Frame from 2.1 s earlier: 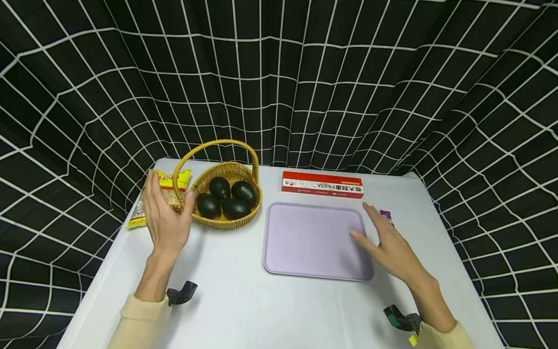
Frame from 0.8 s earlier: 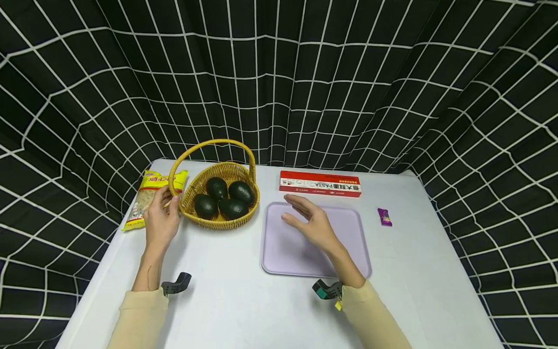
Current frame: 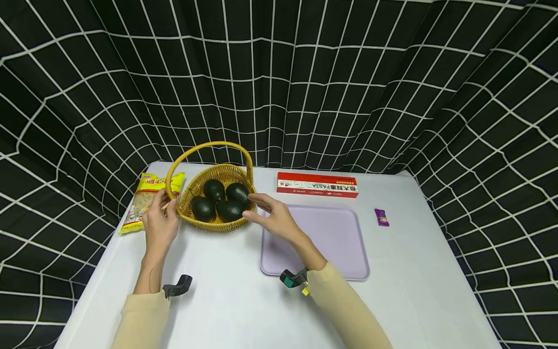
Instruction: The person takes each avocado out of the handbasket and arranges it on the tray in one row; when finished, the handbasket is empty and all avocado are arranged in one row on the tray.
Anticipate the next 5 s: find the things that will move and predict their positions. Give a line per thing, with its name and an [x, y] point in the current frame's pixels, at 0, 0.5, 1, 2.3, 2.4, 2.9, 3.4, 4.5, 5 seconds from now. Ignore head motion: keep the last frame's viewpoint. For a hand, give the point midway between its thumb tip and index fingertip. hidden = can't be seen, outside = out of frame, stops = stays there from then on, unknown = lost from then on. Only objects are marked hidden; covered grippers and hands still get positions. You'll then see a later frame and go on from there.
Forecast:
dark green avocado: [229, 210] [229, 210] [229, 210] [230, 210] [230, 210] [230, 209] [230, 209] [239, 202] [262, 204]
right hand: [252, 205] [244, 203] [239, 203] [229, 206] [228, 207] [230, 209] [230, 208] [241, 197] [266, 199]

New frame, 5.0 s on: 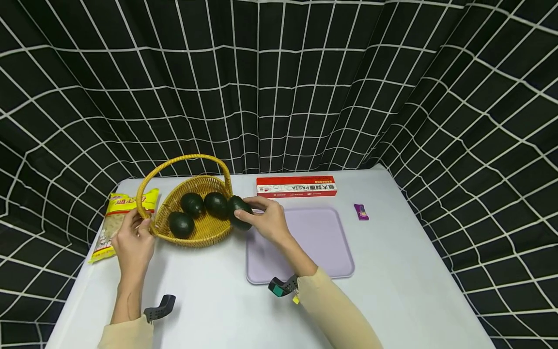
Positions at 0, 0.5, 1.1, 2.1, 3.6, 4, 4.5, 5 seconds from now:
dark green avocado: [240, 212] [258, 225] [260, 235] [257, 236] [262, 237] stops
right hand: [245, 206] [263, 219] [266, 228] [265, 228] [235, 197] [220, 197] [216, 196] [213, 197]

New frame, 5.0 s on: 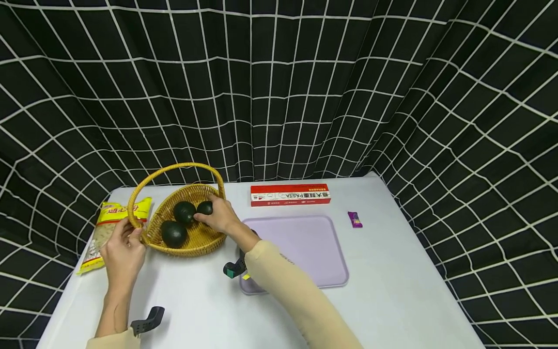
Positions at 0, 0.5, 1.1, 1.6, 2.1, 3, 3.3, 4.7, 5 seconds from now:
dark green avocado: [207, 210] [206, 212] [204, 213] [204, 210] [205, 209] [217, 212] [227, 210] [280, 226] [281, 233]
right hand: [207, 204] [209, 209] [208, 209] [207, 208] [207, 205] [221, 204] [231, 202] [288, 217] [288, 224]

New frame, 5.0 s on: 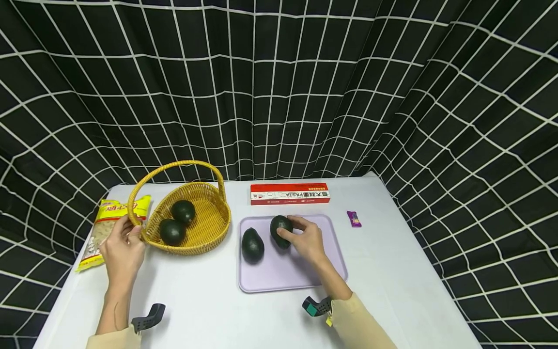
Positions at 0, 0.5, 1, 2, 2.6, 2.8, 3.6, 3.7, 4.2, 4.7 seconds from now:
dark green avocado: [282, 232] [279, 240] [280, 240] [280, 240] [282, 240] [280, 240] [277, 242] stops
right hand: [288, 223] [286, 232] [285, 233] [283, 231] [284, 230] [283, 231] [281, 231] [280, 230] [251, 211] [211, 200]

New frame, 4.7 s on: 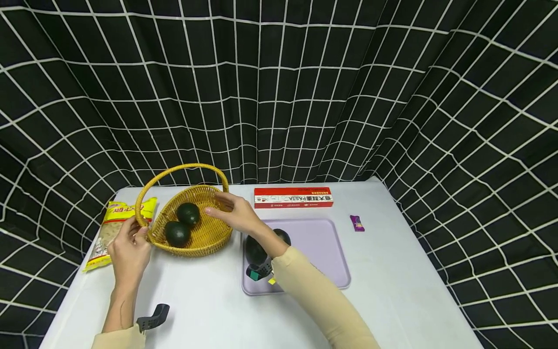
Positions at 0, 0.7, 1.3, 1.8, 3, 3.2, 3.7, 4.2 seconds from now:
dark green avocado: [188, 215] [188, 215] [188, 215] [188, 215] [190, 214] [192, 211] [201, 209] [209, 208]
right hand: [216, 202] [206, 206] [200, 206] [196, 208] [192, 209] [195, 207] [202, 204] [213, 204]

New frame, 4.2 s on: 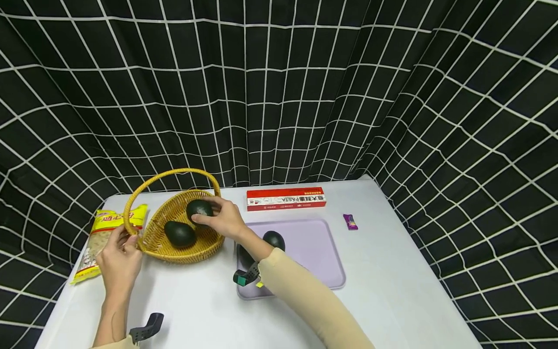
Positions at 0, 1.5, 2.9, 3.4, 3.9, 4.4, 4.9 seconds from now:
dark green avocado: [200, 212] [269, 213] [301, 235] [300, 240] stops
right hand: [204, 208] [275, 206] [308, 229] [306, 234] stops

